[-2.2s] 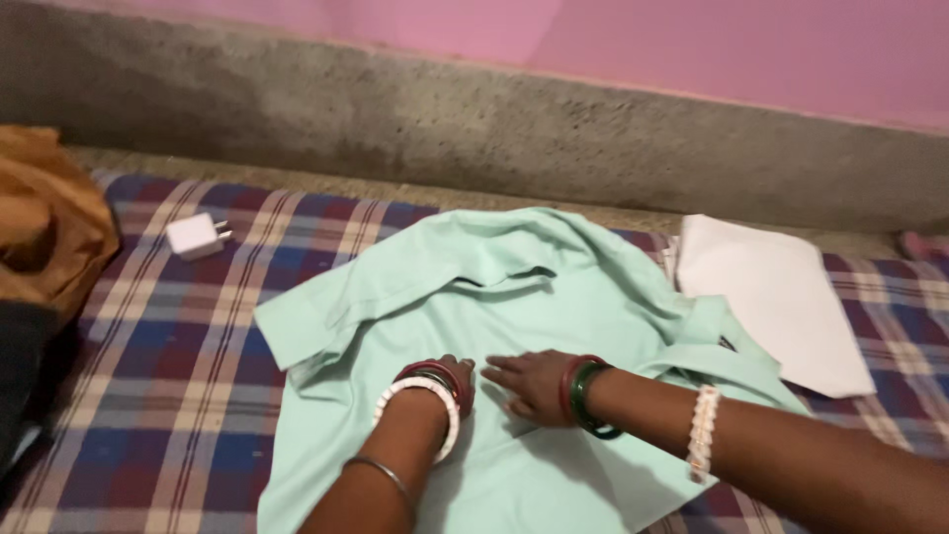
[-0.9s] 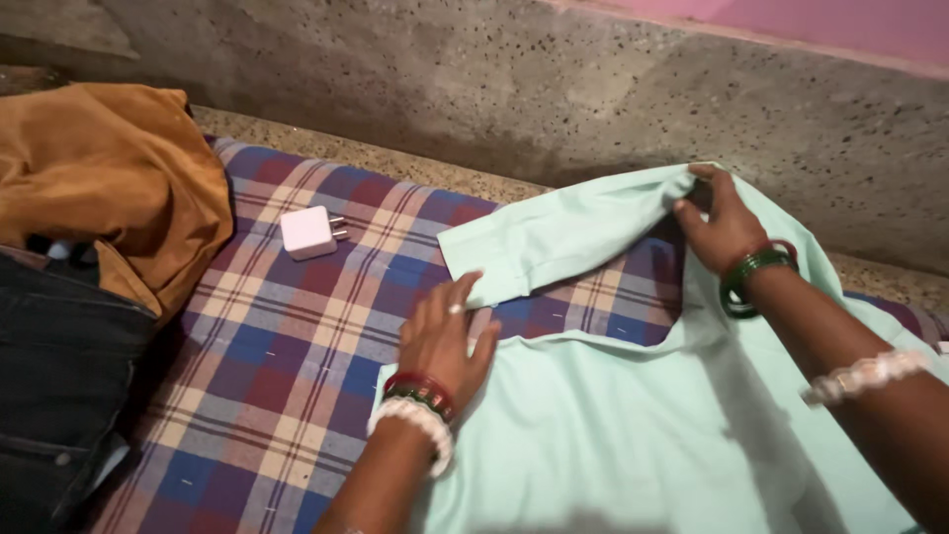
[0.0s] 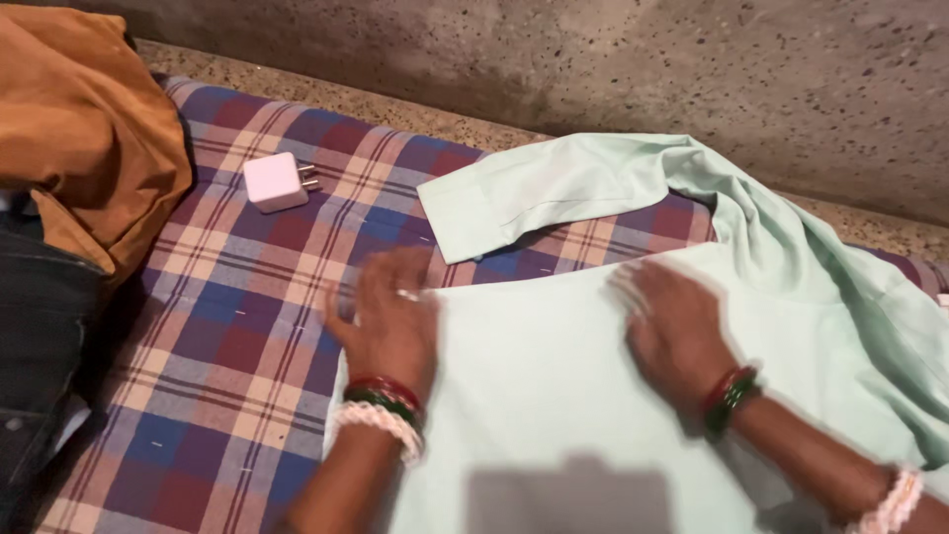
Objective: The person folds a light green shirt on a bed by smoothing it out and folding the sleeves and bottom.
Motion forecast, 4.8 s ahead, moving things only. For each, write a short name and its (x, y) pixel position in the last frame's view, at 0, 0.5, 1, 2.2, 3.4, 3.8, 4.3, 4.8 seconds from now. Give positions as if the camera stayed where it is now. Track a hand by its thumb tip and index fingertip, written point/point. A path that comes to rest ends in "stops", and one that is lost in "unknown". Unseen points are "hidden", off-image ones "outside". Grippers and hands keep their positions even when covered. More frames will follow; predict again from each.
light green long-sleeved shirt: (630, 393) (614, 393) (616, 411) (648, 427) (631, 407) (629, 424) (633, 424) (635, 434)
left hand: (436, 307)/(421, 264) (480, 379)/(485, 320) (401, 383)/(400, 323) (484, 447)/(489, 387) (595, 521)/(613, 459) (347, 397)/(328, 335) (465, 499)/(478, 428) (329, 486)/(293, 470)
right hand: (644, 322)/(623, 280) (642, 341)/(637, 283) (590, 340)/(598, 282) (687, 381)/(714, 332) (615, 302)/(620, 257) (611, 305)/(616, 259) (611, 304)/(617, 257) (676, 358)/(697, 301)

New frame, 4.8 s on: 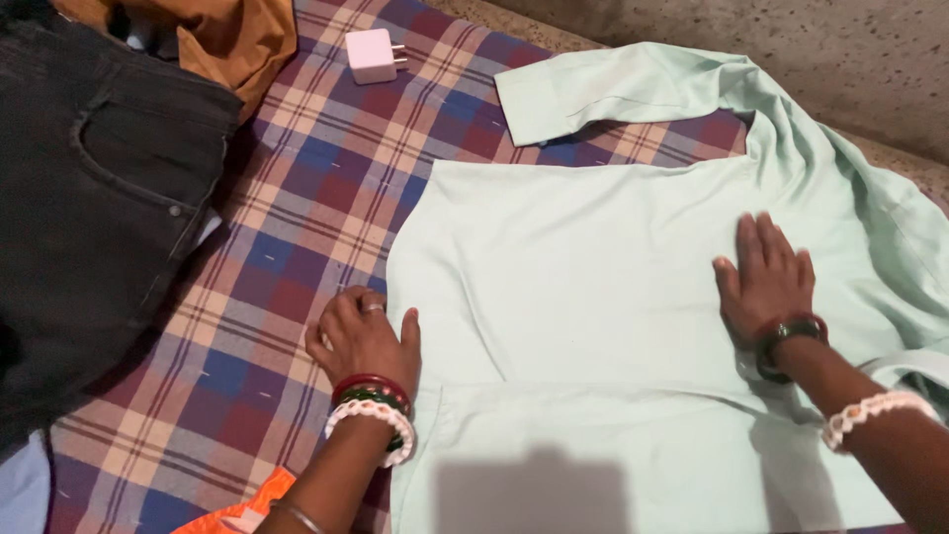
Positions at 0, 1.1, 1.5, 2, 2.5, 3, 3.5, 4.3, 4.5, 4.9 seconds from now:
light green long-sleeved shirt: (675, 304) (684, 327) (675, 313) (665, 303) (654, 300) (683, 313) (707, 369) (707, 408) (706, 406) (698, 390)
left hand: (408, 317)/(377, 303) (549, 364)/(562, 320) (415, 278)/(404, 227) (537, 272)/(545, 231) (461, 210)/(457, 170) (437, 196)/(450, 188) (443, 283)/(471, 262) (448, 400)/(460, 383) (492, 364)/(506, 321) (525, 335)/(523, 280)
right hand: (714, 263)/(743, 215) (683, 310)/(705, 264) (648, 292)/(672, 248) (631, 236)/(649, 195) (537, 242)/(527, 193) (789, 192)/(792, 178) (884, 287)/(876, 270) (843, 402)/(839, 396) (727, 344)/(731, 340) (579, 357)/(589, 300)

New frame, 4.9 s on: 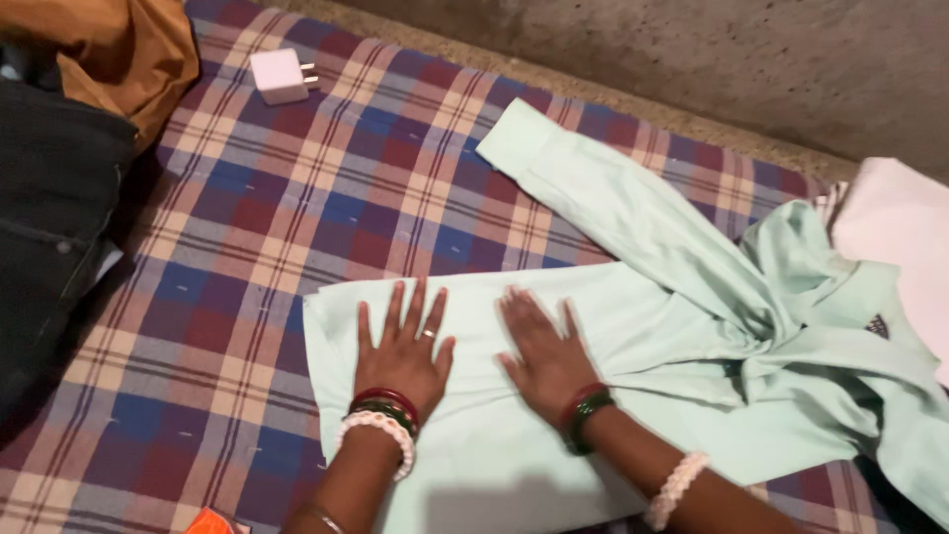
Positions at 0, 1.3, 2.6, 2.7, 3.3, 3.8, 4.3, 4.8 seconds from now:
light green long-sleeved shirt: (615, 371) (621, 376) (628, 374) (628, 371) (589, 364) (578, 353) (612, 351) (611, 356)
left hand: (450, 341)/(444, 288) (385, 345)/(374, 290) (369, 346)/(358, 292) (367, 346)/(357, 290) (465, 349)/(466, 291) (612, 364)/(628, 314) (576, 212)/(595, 237) (500, 209)/(496, 194)
right hand: (507, 355)/(511, 300) (645, 286)/(659, 270) (400, 378)/(381, 330) (422, 356)/(401, 311) (699, 322)/(678, 301) (701, 300)/(697, 270) (729, 231)/(702, 216) (725, 271)/(690, 241)

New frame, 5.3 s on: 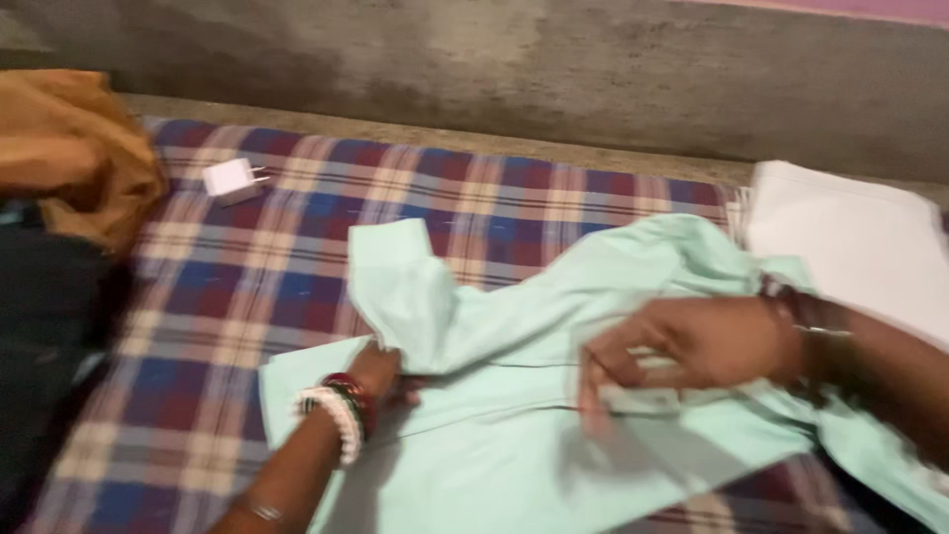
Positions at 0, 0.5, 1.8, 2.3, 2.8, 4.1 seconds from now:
light green long-sleeved shirt: (564, 378) (553, 375) (561, 389) (565, 383) (566, 383) (571, 400)
left hand: (398, 346)/(408, 340) (408, 365)/(412, 356) (381, 311)/(390, 305) (388, 300)/(396, 321) (350, 269)/(310, 256) (272, 462)/(291, 468)
right hand: (574, 318)/(541, 323) (375, 158)/(351, 138) (581, 367)/(555, 339) (576, 376)/(570, 336) (645, 349)/(606, 320) (599, 357)/(583, 336)

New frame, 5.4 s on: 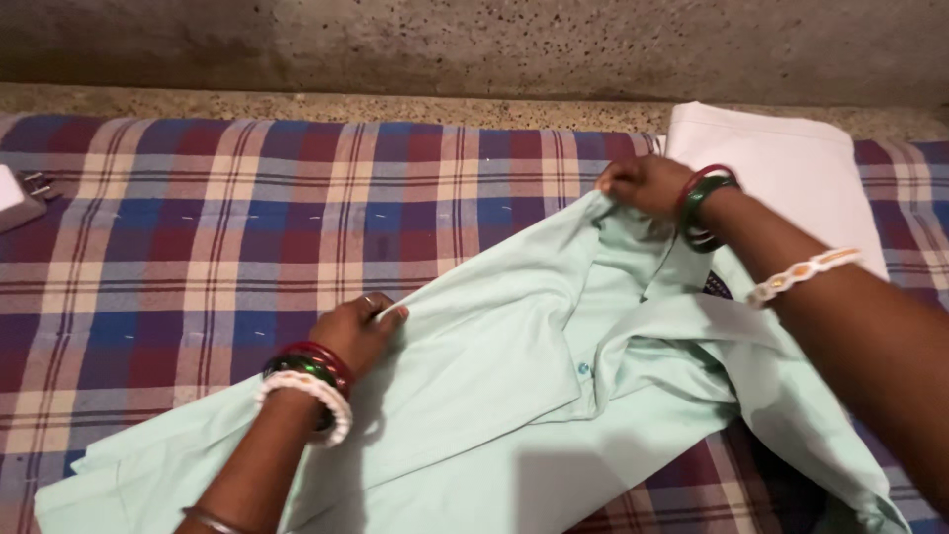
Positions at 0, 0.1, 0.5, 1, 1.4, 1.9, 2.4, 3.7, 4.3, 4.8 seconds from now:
left hand: (403, 312)/(394, 312) (401, 307)/(392, 313) (411, 331)/(384, 331) (419, 331)/(408, 337) (491, 337)/(517, 310) (537, 361)/(542, 350) (553, 386)/(566, 376) (554, 409)/(561, 400) (558, 411)/(570, 361) (513, 415)/(513, 356)
right hand: (603, 186)/(599, 188) (622, 168)/(615, 178) (594, 174)/(589, 173) (619, 195)/(629, 186) (618, 226)/(578, 205) (577, 206)/(575, 193) (601, 302)/(583, 291) (647, 209)/(625, 209) (633, 180)/(619, 156) (598, 278)/(598, 229)

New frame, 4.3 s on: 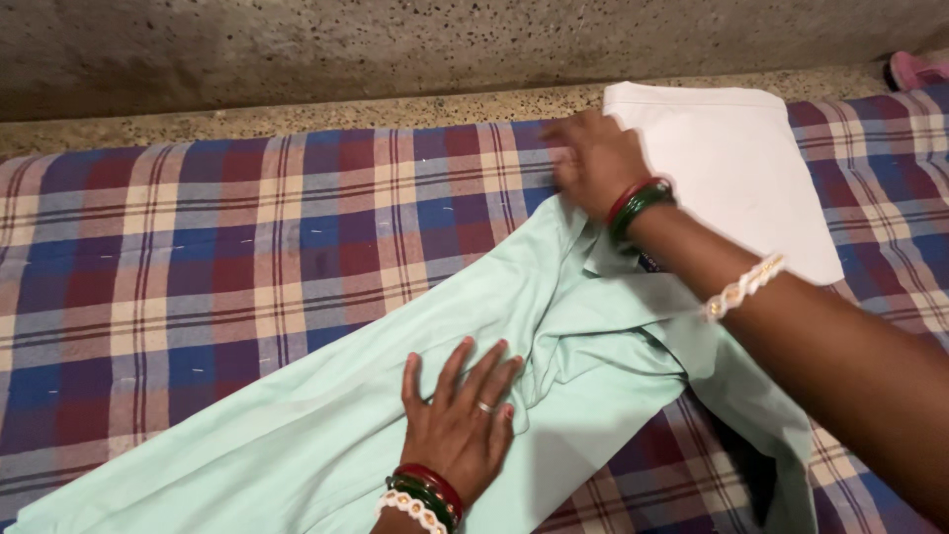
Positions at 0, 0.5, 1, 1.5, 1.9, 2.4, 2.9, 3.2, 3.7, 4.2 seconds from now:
light green long-sleeved shirt: (442, 408) (448, 415) (440, 423) (460, 422) (449, 420) (438, 427) (449, 420) (431, 401) (349, 382) (342, 391)
left hand: (506, 409)/(513, 357) (462, 418)/(459, 359) (315, 516)/(316, 437) (158, 501)/(126, 454) (102, 508)/(47, 496) (28, 480)/(2, 501) (108, 513)/(65, 497) (67, 464)/(18, 446) (90, 384)/(42, 344) (217, 412)/(207, 357)
right hand: (561, 170)/(546, 147) (541, 270)/(536, 221) (445, 333)/(426, 275) (476, 339)/(470, 285) (330, 382)/(319, 339) (311, 400)/(304, 350) (313, 384)/(327, 364) (286, 358)/(294, 325) (199, 377)/(171, 324) (527, 287)/(508, 251)

